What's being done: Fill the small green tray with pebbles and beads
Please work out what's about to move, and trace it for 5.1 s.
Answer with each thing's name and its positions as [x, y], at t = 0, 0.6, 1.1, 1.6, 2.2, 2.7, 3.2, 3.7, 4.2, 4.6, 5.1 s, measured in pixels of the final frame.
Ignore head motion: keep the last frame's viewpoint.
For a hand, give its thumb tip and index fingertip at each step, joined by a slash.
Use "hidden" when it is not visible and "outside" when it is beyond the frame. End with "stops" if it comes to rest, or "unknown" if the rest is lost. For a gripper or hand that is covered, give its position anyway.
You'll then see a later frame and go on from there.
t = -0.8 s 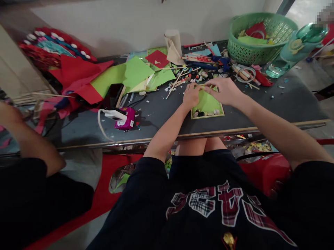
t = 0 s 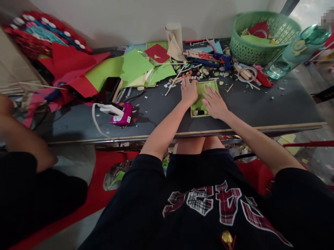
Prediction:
right hand: [202, 98]/[201, 92] [214, 111]/[212, 109] [215, 111]/[213, 111] [215, 113]/[213, 111] [207, 114]/[209, 114] [209, 112]/[211, 111] [209, 112]/[210, 110] [214, 113]/[215, 110] [216, 113]/[215, 112] [215, 114]/[213, 110] [210, 111]/[209, 109]

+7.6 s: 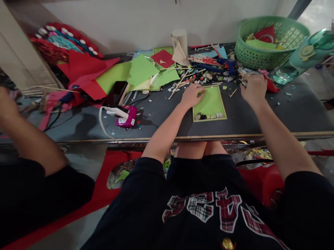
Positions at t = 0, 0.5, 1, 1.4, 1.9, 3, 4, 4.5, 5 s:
white tape roll: [252, 71] [253, 66] [223, 73] [225, 73] [219, 77] [219, 79] [220, 79] [214, 78] [211, 80]
left hand: [202, 94]/[206, 91] [208, 96]/[211, 89] [207, 91]/[210, 87] [197, 84]/[199, 81] [198, 84]/[199, 84] [208, 110]/[211, 111] [207, 110]/[208, 111] [208, 86]/[207, 76] [210, 89]/[209, 78]
right hand: [240, 85]/[239, 84] [242, 72]/[241, 76] [218, 81]/[216, 80] [219, 81]/[217, 80] [213, 85]/[213, 84] [215, 84]/[214, 82] [214, 83]/[215, 84] [212, 86]/[212, 87] [208, 90]/[209, 89]

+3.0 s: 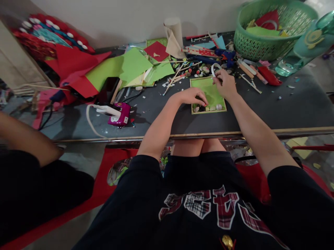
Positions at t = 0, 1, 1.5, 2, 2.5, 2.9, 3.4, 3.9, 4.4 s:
white tape roll: [217, 72] [217, 72] [211, 71] [207, 73] [209, 76] [211, 76] [210, 75] [214, 79] [214, 79]
left hand: [205, 106]/[208, 107] [204, 106]/[205, 107] [205, 80]/[204, 69] [206, 83]/[206, 71] [209, 82]/[207, 81] [211, 82]/[210, 83] [208, 80]/[209, 81] [204, 76]/[208, 79] [204, 76]/[209, 77]
right hand: [212, 77]/[211, 76] [211, 77]/[212, 78] [208, 80]/[209, 81] [204, 84]/[205, 83] [206, 80]/[205, 84] [208, 83]/[209, 88] [211, 75]/[213, 84] [208, 76]/[208, 78] [208, 76]/[210, 78]

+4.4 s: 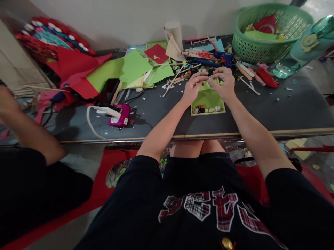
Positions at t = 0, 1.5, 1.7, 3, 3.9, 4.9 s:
left hand: [203, 78]/[208, 79] [202, 76]/[203, 75] [202, 76]/[204, 75] [204, 79]/[206, 77] [207, 80]/[201, 82] [206, 84]/[207, 78]
right hand: [207, 78]/[210, 80] [208, 81]/[207, 82] [207, 80]/[206, 82] [205, 80]/[211, 64] [202, 83]/[209, 69] [205, 82]/[210, 67]

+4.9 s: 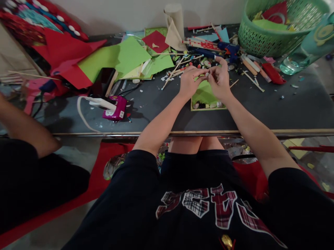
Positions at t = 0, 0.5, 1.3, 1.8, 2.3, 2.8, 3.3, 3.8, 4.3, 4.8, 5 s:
small white pebble: [207, 74] [208, 73] [202, 65] [203, 68] [203, 69] [202, 69] [202, 69] [203, 70] [202, 70] [206, 72] [207, 75]
left hand: [209, 77]/[209, 71] [210, 75]/[209, 69] [203, 68]/[205, 61] [204, 70]/[206, 65] [206, 70]/[205, 66] [205, 71]/[204, 66] [204, 70]/[204, 67] [205, 70]/[204, 67] [205, 71]/[204, 68] [208, 74]/[208, 70] [210, 78]/[210, 74]
right hand: [208, 76]/[214, 59] [210, 74]/[213, 60] [213, 67]/[218, 54] [221, 67]/[231, 58] [244, 77]/[254, 67] [246, 76]/[255, 65] [246, 74]/[248, 64] unknown

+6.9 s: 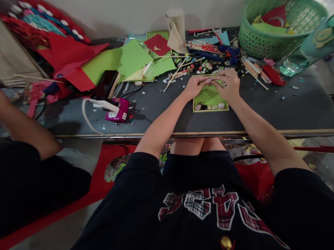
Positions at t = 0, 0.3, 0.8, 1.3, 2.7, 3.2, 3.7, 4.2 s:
left hand: [211, 81]/[214, 81] [211, 81]/[213, 82] [213, 81]/[213, 83] [213, 82]/[213, 84] [213, 80]/[211, 84] [211, 79]/[207, 89] stops
right hand: [210, 81]/[209, 82] [209, 82]/[210, 82] [209, 85]/[211, 79] [209, 86]/[210, 80] [208, 85]/[212, 78] stops

